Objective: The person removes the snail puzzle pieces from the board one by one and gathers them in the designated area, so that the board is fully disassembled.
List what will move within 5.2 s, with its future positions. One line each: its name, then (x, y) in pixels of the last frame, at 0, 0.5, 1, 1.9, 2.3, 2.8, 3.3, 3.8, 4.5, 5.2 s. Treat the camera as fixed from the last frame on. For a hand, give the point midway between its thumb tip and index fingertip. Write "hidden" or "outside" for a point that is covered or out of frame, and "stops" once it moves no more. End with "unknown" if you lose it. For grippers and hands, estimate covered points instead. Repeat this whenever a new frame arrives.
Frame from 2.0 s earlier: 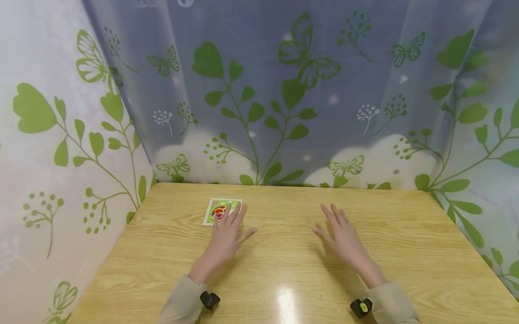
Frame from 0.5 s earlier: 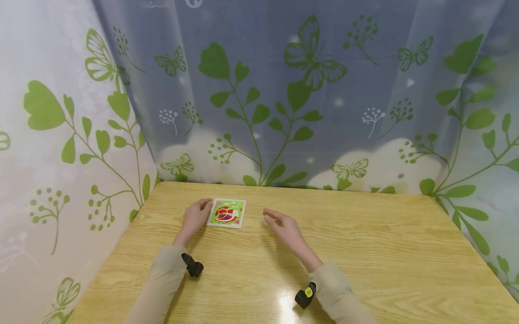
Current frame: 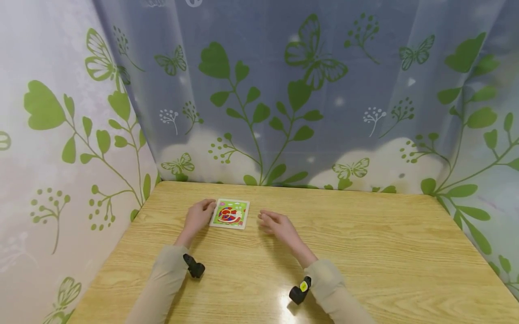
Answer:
square wooden snail puzzle board: (230, 214) (239, 218) (245, 219) (255, 224) (258, 227) (265, 229) (271, 232) (276, 234) (285, 239) (290, 244)
left hand: (218, 199) (225, 202) (229, 204) (239, 209) (242, 211) (247, 214) (253, 216) (258, 219) (266, 224) (270, 228)
right hand: (262, 210) (262, 211) (265, 213) (275, 217) (281, 218) (287, 220) (293, 222) (298, 224) (308, 229) (313, 232)

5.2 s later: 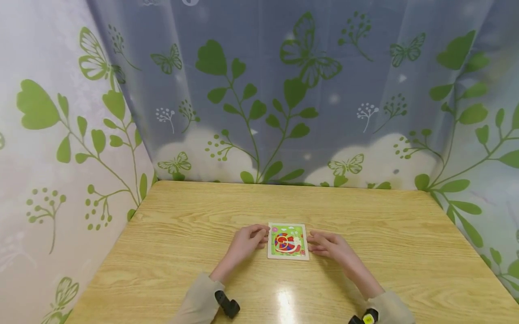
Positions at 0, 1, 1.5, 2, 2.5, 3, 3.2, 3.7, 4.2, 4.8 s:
left hand: (267, 226) (268, 230) (276, 228) (288, 243) (288, 251) stops
right hand: (310, 229) (314, 235) (314, 224) (312, 219) (308, 220) (306, 221) (305, 223) (303, 224) stops

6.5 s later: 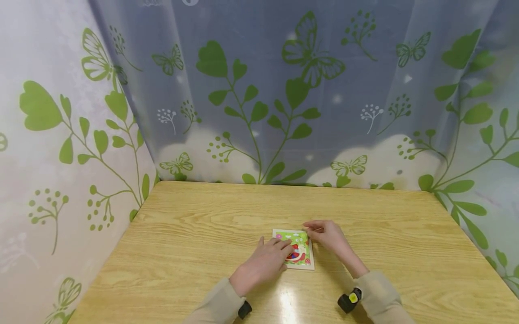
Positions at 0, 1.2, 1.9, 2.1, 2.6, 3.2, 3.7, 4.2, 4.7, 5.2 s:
green corner puzzle piece: (302, 238) (302, 237) (301, 237) (300, 238) (300, 238) (301, 237) (306, 233) (316, 227) (330, 224) (352, 224)
right hand: (304, 224) (302, 224) (297, 227) (300, 227) (300, 226) (300, 226) (305, 222) (316, 219) (330, 215) (351, 215)

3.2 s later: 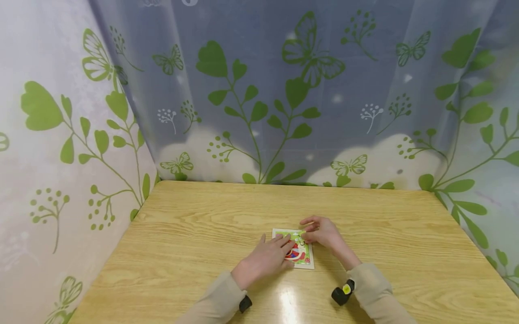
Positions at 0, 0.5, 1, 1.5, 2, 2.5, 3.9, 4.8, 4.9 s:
green corner puzzle piece: (301, 237) (305, 232) (316, 227) (330, 223) (351, 224) (374, 229) (385, 237) stops
right hand: (300, 226) (305, 222) (316, 218) (330, 215) (351, 215) (371, 219) (373, 218) (330, 215) (324, 215)

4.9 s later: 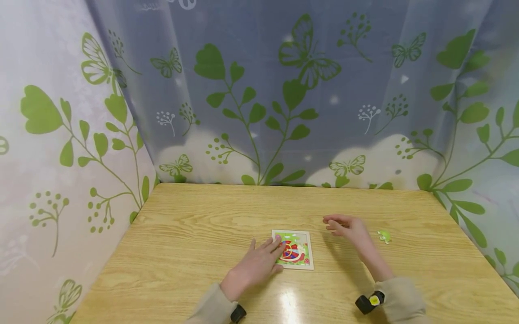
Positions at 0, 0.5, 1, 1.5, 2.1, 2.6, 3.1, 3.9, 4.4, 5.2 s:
green puzzle piece with red patch: (292, 238) (292, 238) (292, 238) (292, 238) (291, 237) (291, 237) (300, 224) (327, 225) (354, 225) (358, 233)
right hand: (323, 216) (303, 222) (298, 227) (295, 226) (292, 227) (292, 228) (300, 217) (326, 217) (352, 217) (355, 228)

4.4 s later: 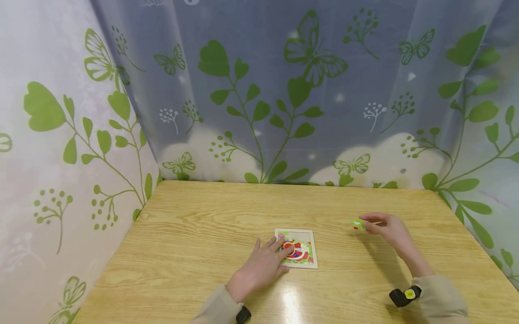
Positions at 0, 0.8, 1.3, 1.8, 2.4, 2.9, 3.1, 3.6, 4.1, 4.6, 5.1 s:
green puzzle piece with red patch: (358, 225) (363, 233) stops
right hand: (356, 217) (359, 227) (359, 219) (343, 214) (315, 216) (297, 219) (293, 220) (286, 227) (284, 228) (282, 230) (286, 227)

